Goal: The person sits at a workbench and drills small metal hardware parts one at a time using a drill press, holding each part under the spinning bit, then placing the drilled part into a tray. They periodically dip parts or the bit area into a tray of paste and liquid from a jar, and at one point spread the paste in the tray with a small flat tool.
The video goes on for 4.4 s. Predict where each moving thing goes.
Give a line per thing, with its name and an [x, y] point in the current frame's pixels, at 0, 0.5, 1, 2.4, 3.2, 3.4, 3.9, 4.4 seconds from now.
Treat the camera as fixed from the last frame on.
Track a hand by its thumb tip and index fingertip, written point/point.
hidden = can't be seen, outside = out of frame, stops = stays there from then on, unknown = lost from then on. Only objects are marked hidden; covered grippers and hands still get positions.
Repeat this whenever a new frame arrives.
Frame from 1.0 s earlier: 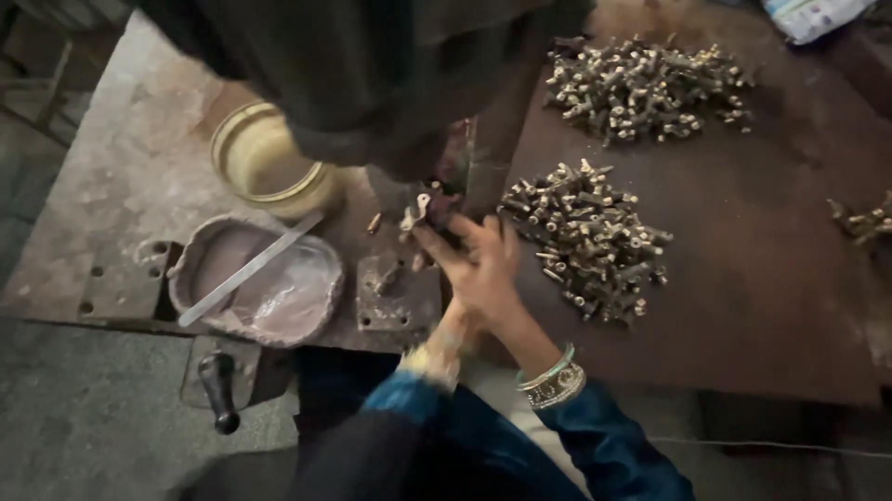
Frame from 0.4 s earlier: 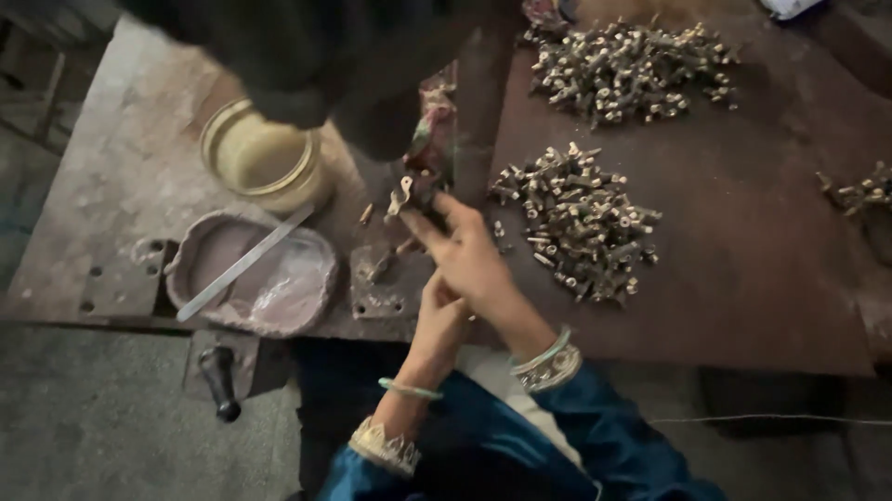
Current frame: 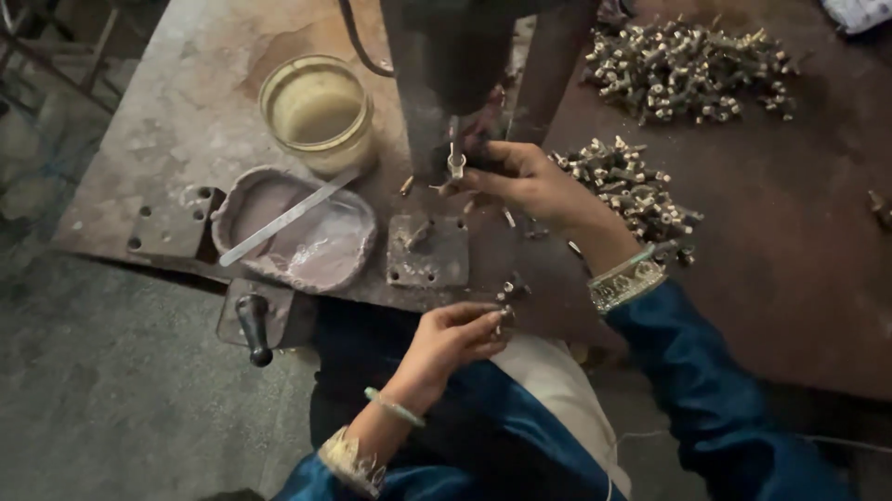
metal valve body with flanged opening: [454, 170] [466, 166] [471, 158] [475, 169] [473, 166] [471, 167] [470, 176] [488, 209]
small metal fitting: [502, 316] [479, 278] [457, 242] [447, 266] [455, 257] stops
left hand: [491, 308]/[499, 300] [453, 276]/[462, 243] [497, 277]/[499, 266] [436, 298]/[429, 283] [424, 254]/[417, 234] [416, 265]/[408, 244] [421, 270]/[409, 242] [417, 245]/[433, 209]
right hand: [468, 176]/[448, 161] [478, 170]/[460, 162] [474, 174]/[462, 163] [479, 182]/[470, 170] [477, 182]/[467, 170] [476, 181]/[464, 169] [475, 187]/[463, 176] [493, 222]/[483, 201]

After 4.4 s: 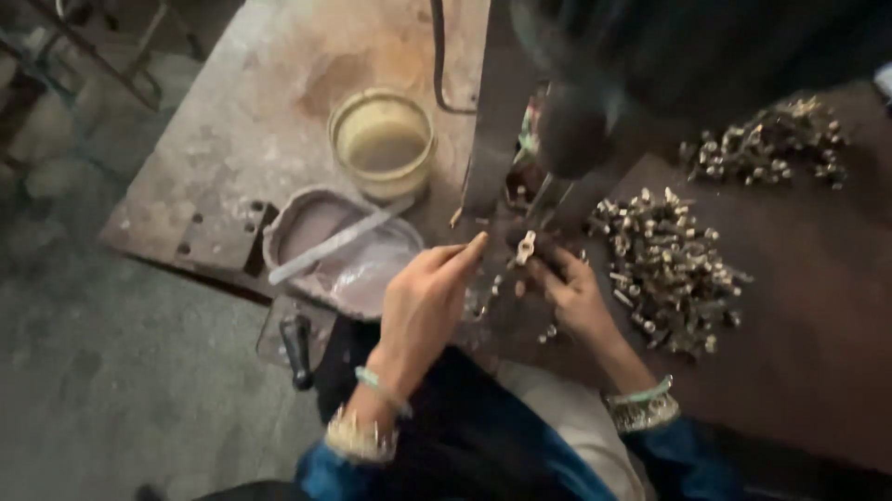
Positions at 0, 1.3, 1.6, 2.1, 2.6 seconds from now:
metal valve body with flanged opening: [525, 250] [529, 209] [520, 217] stops
small metal fitting: [549, 334] [549, 334] [569, 340] [557, 312] [545, 301]
left hand: [459, 283]/[480, 249] [519, 315]/[525, 294] [559, 353]/[557, 335] [530, 336]/[541, 292] [507, 333]/[534, 300]
right hand: [531, 264]/[521, 242] [538, 227]/[528, 217] [532, 231]/[513, 218] [528, 232]/[508, 221] [530, 228]/[515, 217]

